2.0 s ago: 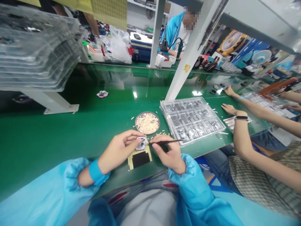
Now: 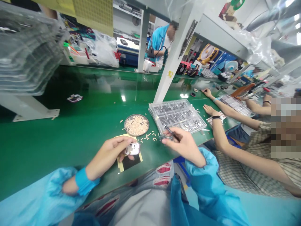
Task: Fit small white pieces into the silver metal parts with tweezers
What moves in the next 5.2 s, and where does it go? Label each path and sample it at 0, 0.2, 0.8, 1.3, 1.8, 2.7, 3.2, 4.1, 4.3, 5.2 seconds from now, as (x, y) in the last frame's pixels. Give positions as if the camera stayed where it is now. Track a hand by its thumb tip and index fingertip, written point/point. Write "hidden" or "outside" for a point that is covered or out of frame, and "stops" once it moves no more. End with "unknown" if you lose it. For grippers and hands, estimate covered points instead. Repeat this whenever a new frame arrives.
black tweezers: (172, 134) (153, 147) (149, 140) (148, 138) (147, 137) (144, 136) (145, 136) (147, 139) (144, 142) (144, 127)
silver smartwatch casing with black screen: (132, 149) (134, 147) (135, 142) (135, 141) (134, 141) (136, 141) (136, 142) (132, 142) stops
small dark circuit board: (162, 137) (144, 146) (136, 143) (136, 142) (135, 141) hidden hidden hidden hidden (131, 140)
left hand: (134, 139)/(137, 141) (133, 139)/(138, 139) (134, 149)/(137, 136) (136, 147)/(137, 135) (134, 145)/(137, 136) (135, 145)/(138, 137) (134, 145)/(138, 138) (131, 144)/(135, 138) (131, 145)/(136, 138) (131, 140)/(131, 133)
right hand: (163, 140)/(164, 134) (144, 152)/(143, 146) (138, 145)/(145, 141) (137, 143)/(144, 140) (136, 142)/(143, 140) (132, 145)/(138, 143) (131, 146)/(141, 144) (138, 143)/(138, 139) (136, 145)/(136, 141) (142, 127)/(140, 126)

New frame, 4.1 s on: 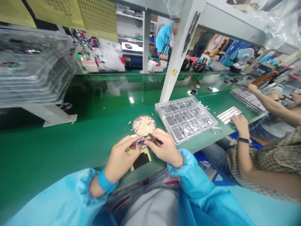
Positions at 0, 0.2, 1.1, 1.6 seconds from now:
black tweezers: (155, 139) (152, 142) (152, 127) (155, 134)
left hand: (140, 144)/(144, 138) (140, 145)/(144, 138) (139, 140)/(139, 133) (142, 141)/(141, 134)
right hand: (146, 143)/(146, 140) (145, 145)/(144, 142) (149, 127)/(147, 126) (150, 135)/(149, 135)

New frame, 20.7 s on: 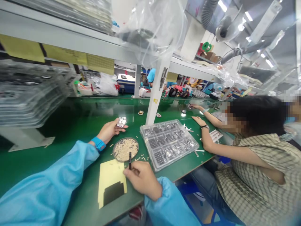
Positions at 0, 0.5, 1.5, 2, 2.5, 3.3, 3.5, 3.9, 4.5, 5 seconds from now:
black tweezers: (130, 161) (139, 165) (135, 168) (141, 166) (135, 169) (137, 168) (136, 168) (135, 168) (135, 174) (182, 122)
silver smartwatch casing with black screen: (121, 122) (102, 155) (114, 174) (113, 175) (115, 175) (115, 174) (114, 173) (115, 173) (111, 176) (109, 171)
left hand: (122, 119)/(125, 123) (108, 153)/(108, 155) (117, 173)/(119, 172) (117, 172)/(121, 168) (116, 173)/(121, 167) (116, 168)/(123, 164) (115, 167)/(123, 161) (114, 167)/(122, 161) (114, 167)/(121, 162) (117, 171)/(114, 163)
right hand: (124, 171)/(134, 177) (128, 170)/(129, 169) (127, 173)/(127, 174) (131, 169)/(130, 168) (126, 172)/(124, 171) (126, 174)/(125, 172) (125, 173)/(124, 171) (124, 174)/(124, 171) (124, 180)/(125, 179) (177, 123)/(179, 124)

